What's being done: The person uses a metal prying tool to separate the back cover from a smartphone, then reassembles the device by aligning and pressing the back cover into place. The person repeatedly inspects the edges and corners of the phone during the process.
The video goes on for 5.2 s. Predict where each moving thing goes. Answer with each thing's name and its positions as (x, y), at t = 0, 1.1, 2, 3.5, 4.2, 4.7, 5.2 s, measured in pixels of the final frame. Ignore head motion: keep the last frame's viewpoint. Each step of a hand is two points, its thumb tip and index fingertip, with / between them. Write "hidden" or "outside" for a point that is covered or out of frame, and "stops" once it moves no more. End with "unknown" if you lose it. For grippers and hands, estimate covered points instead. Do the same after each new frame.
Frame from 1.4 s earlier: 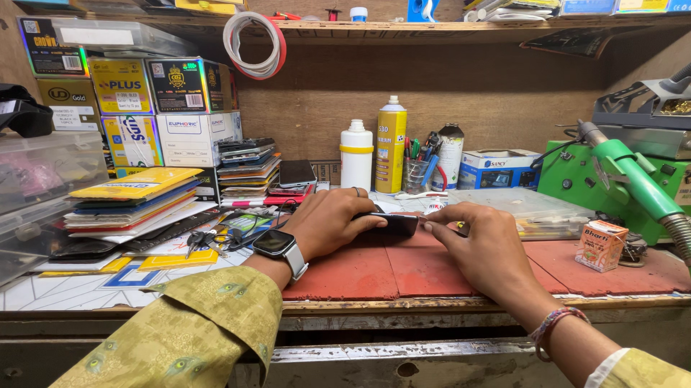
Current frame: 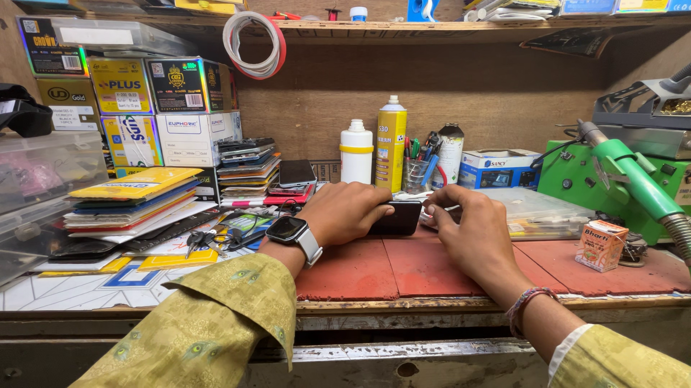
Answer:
right hand: (433, 207)/(434, 203) (429, 207)/(431, 204) (427, 206)/(430, 208) (425, 212)/(426, 220) (433, 206)/(433, 205) stops

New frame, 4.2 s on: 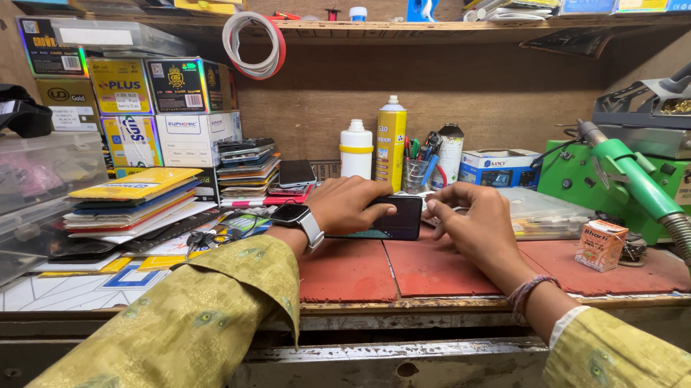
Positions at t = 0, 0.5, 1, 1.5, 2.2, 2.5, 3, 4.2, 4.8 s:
black smartphone: (387, 220) (387, 220) (387, 220) (386, 221) (388, 221) (388, 222) (380, 223) (406, 203) (399, 183)
flat metal prying tool: (423, 195) (424, 195) (423, 195) (421, 196) (419, 197) (418, 197) (416, 195) (432, 196) (444, 174)
left hand: (393, 210)/(385, 199) (395, 211)/(387, 200) (394, 211)/(386, 200) (394, 212)/(388, 200) (394, 213)/(384, 203) (394, 214)/(385, 203) (401, 193)/(380, 209) (398, 201)/(411, 190) (394, 184)/(401, 164)
right hand: (433, 204)/(433, 204) (431, 205)/(431, 205) (431, 204)/(431, 205) (428, 207)/(431, 208) (426, 206)/(430, 208) (426, 205)/(431, 204) (420, 207)/(422, 207) (416, 214)/(429, 192) (427, 205)/(441, 176)

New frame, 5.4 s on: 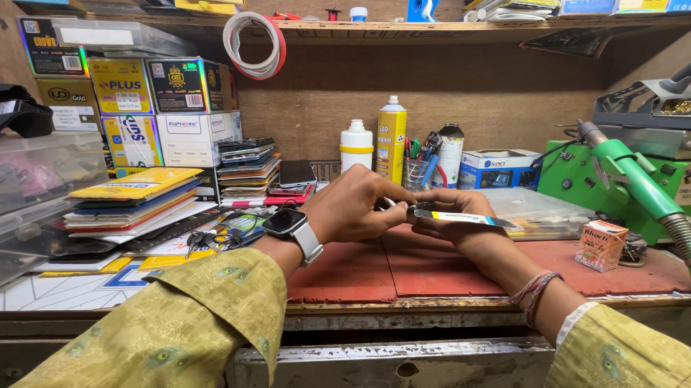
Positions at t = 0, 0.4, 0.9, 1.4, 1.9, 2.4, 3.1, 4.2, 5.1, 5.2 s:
black smartphone: (415, 211) (419, 219) (415, 225) (414, 224) (406, 229) (398, 230) (407, 204) stops
flat metal prying tool: (462, 218) (462, 236) (461, 259) (462, 266) (456, 323) hidden hidden hidden hidden hidden
left hand: (399, 209)/(409, 201) (414, 227)/(404, 219) (402, 233)/(401, 224) (399, 228)/(393, 224) (394, 228)/(390, 225) (391, 247)/(400, 227) (397, 209)/(393, 198) (361, 179)/(376, 186) (368, 188)/(374, 194) (368, 191)/(374, 195)
right hand: (417, 220)/(408, 202) (415, 221)/(408, 209) (414, 229)/(405, 225) (413, 231)/(408, 224) (412, 230)/(405, 222) (414, 236)/(402, 223) (419, 212)/(408, 202) (416, 194)/(411, 183) (389, 220)/(409, 194) (387, 221)/(408, 194)

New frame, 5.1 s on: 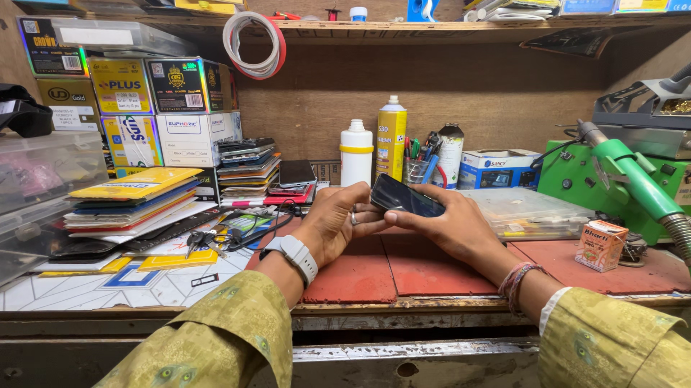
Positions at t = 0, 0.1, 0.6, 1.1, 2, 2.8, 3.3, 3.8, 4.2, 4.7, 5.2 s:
black smartphone: (410, 200) (410, 200) (410, 202) (408, 203) (408, 206) (410, 201) (408, 205) (404, 211) stops
left hand: (371, 188)/(377, 195) (371, 191)/(376, 195) (371, 192)/(379, 197) (373, 197)/(381, 201) (370, 197)/(379, 203) (368, 199)/(393, 184) (370, 204)/(395, 194) (371, 211)/(399, 198) (374, 212)/(396, 200) (372, 214)/(396, 201) (373, 207)/(396, 201)
right hand: (392, 221)/(412, 194) (391, 222)/(410, 194) (392, 225)/(412, 198) (390, 228)/(413, 196) (390, 231)/(411, 195) (396, 227)/(410, 199) (394, 233)/(409, 202) (391, 238)/(409, 203) (392, 242)/(414, 224) (393, 246)/(411, 225) (393, 239)/(410, 216)

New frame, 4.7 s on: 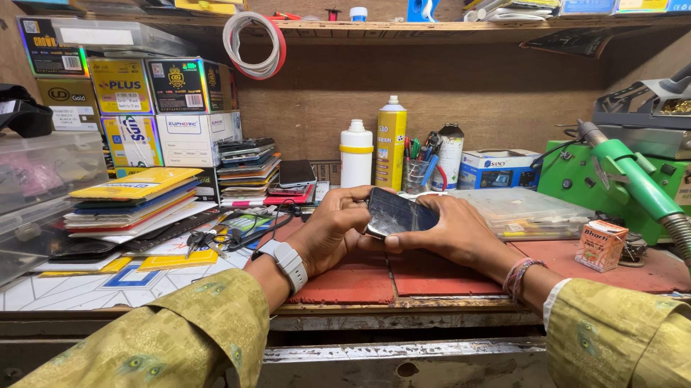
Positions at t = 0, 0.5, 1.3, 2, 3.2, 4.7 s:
black smartphone: (403, 214) (404, 212) (400, 214) (400, 212) (399, 204) (393, 189)
left hand: (373, 214)/(397, 202) (374, 207)/(397, 201) (367, 199)/(384, 186) (363, 199)/(382, 184) (362, 204)/(384, 185) (373, 188)/(380, 163)
right hand: (394, 246)/(411, 225) (393, 239)/(410, 216) (390, 251)/(407, 203) (389, 248)/(403, 197) (389, 238)/(403, 195) (403, 222)/(398, 186)

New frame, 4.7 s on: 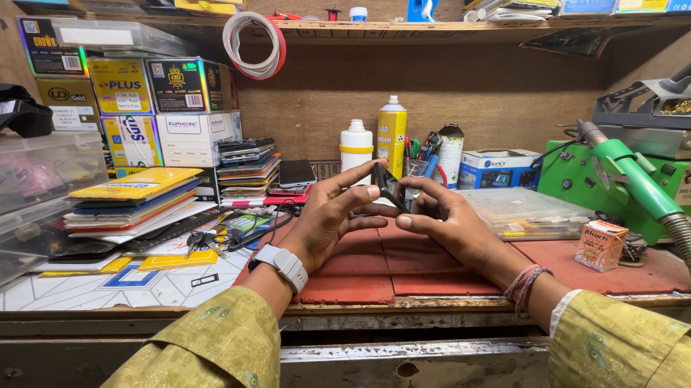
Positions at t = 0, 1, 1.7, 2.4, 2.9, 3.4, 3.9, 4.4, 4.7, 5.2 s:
black smartphone: (393, 190) (403, 200) (397, 204) (396, 206) (395, 206) (394, 207) (397, 198) (396, 191) (398, 192) (404, 206)
left hand: (373, 188)/(380, 164) (372, 193)/(380, 174) (355, 197)/(363, 200) (358, 195)/(371, 203) (361, 199)/(369, 206) (359, 198)/(367, 203) (361, 196)/(361, 202) (365, 183)/(379, 186) (368, 184)/(378, 179) (372, 193)/(384, 175)
right hand: (404, 222)/(398, 187) (403, 227)/(401, 193) (383, 232)/(403, 196) (382, 234)/(403, 196) (380, 236)/(402, 196) (381, 236)/(403, 198) (384, 220)/(401, 191) (401, 206)/(394, 187) (406, 202)/(393, 188) (409, 206)/(389, 202)

